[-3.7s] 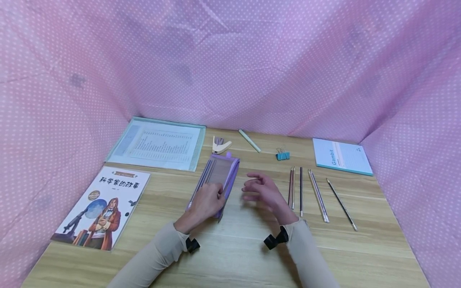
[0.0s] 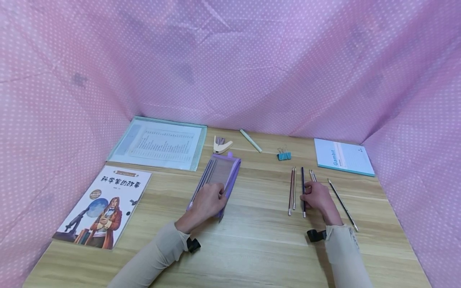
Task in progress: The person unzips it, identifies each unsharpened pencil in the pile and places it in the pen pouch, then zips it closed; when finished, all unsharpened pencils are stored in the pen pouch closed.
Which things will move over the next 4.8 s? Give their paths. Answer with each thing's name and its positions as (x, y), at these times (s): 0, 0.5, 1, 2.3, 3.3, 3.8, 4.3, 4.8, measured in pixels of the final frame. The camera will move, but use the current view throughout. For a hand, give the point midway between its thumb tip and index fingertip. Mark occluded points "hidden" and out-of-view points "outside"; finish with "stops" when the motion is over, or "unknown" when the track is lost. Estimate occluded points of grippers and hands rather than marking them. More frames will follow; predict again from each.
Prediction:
dark blue unsharpened pencil: (303, 192) (304, 192) (304, 191) (301, 187) (283, 188) (273, 189) (264, 190) (251, 190)
right hand: (304, 194) (305, 194) (305, 192) (299, 187) (281, 189) (271, 189) (262, 190) (250, 190)

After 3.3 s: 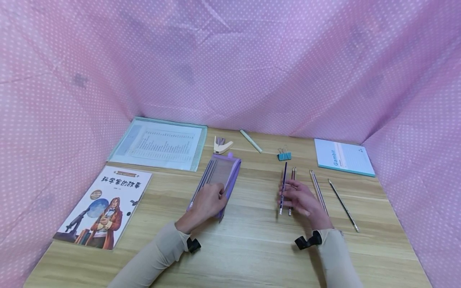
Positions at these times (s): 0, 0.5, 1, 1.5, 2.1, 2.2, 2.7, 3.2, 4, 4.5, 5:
dark blue unsharpened pencil: (283, 188) (273, 189) (264, 190) (252, 190) (240, 189) (238, 190) (233, 190) hidden hidden hidden hidden
right hand: (281, 189) (271, 189) (263, 190) (250, 190) (238, 189) (237, 189) (232, 188) (231, 185) (241, 182) (247, 176) (254, 171)

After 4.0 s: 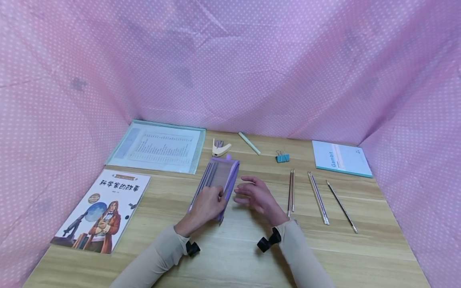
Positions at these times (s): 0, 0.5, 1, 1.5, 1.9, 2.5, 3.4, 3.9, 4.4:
purple mesh pen pouch: (214, 189) (214, 189) (214, 189) (216, 189) (216, 189) (216, 190) (217, 190) (218, 190) (225, 190)
left hand: (220, 202) (220, 201) (222, 202) (223, 204) (223, 204) (222, 207) (222, 208) (221, 209) (207, 198)
right hand: (240, 184) (246, 178) (252, 173) (253, 168) (251, 166) (246, 162) (241, 166) (243, 169) (248, 170)

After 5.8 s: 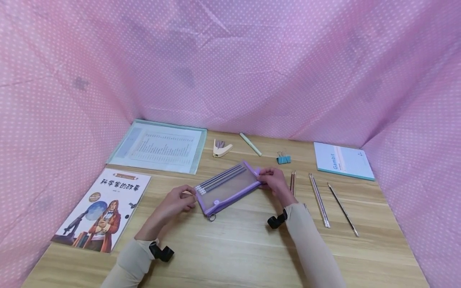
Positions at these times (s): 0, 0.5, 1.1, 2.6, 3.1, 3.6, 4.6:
left hand: (193, 199) (195, 193) (198, 185) stops
right hand: (257, 177) (260, 186) (262, 193) (262, 194) (263, 192) (262, 187) (198, 206)

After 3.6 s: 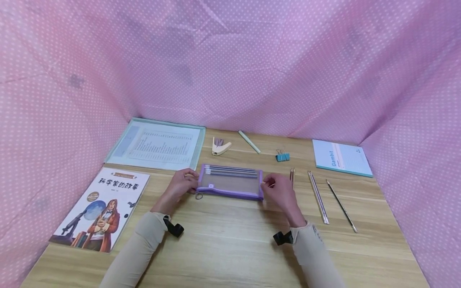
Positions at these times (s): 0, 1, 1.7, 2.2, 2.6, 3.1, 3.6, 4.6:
right hand: (261, 185) (197, 205) (196, 204) (198, 201) (200, 200) (201, 201) (201, 201) (207, 200)

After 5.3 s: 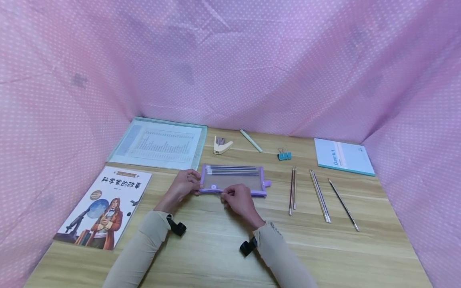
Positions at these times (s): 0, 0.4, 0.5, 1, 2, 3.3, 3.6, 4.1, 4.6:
right hand: (219, 197) (222, 198) (223, 198) (228, 198) (248, 198) (270, 199) (273, 200) (271, 203) unknown

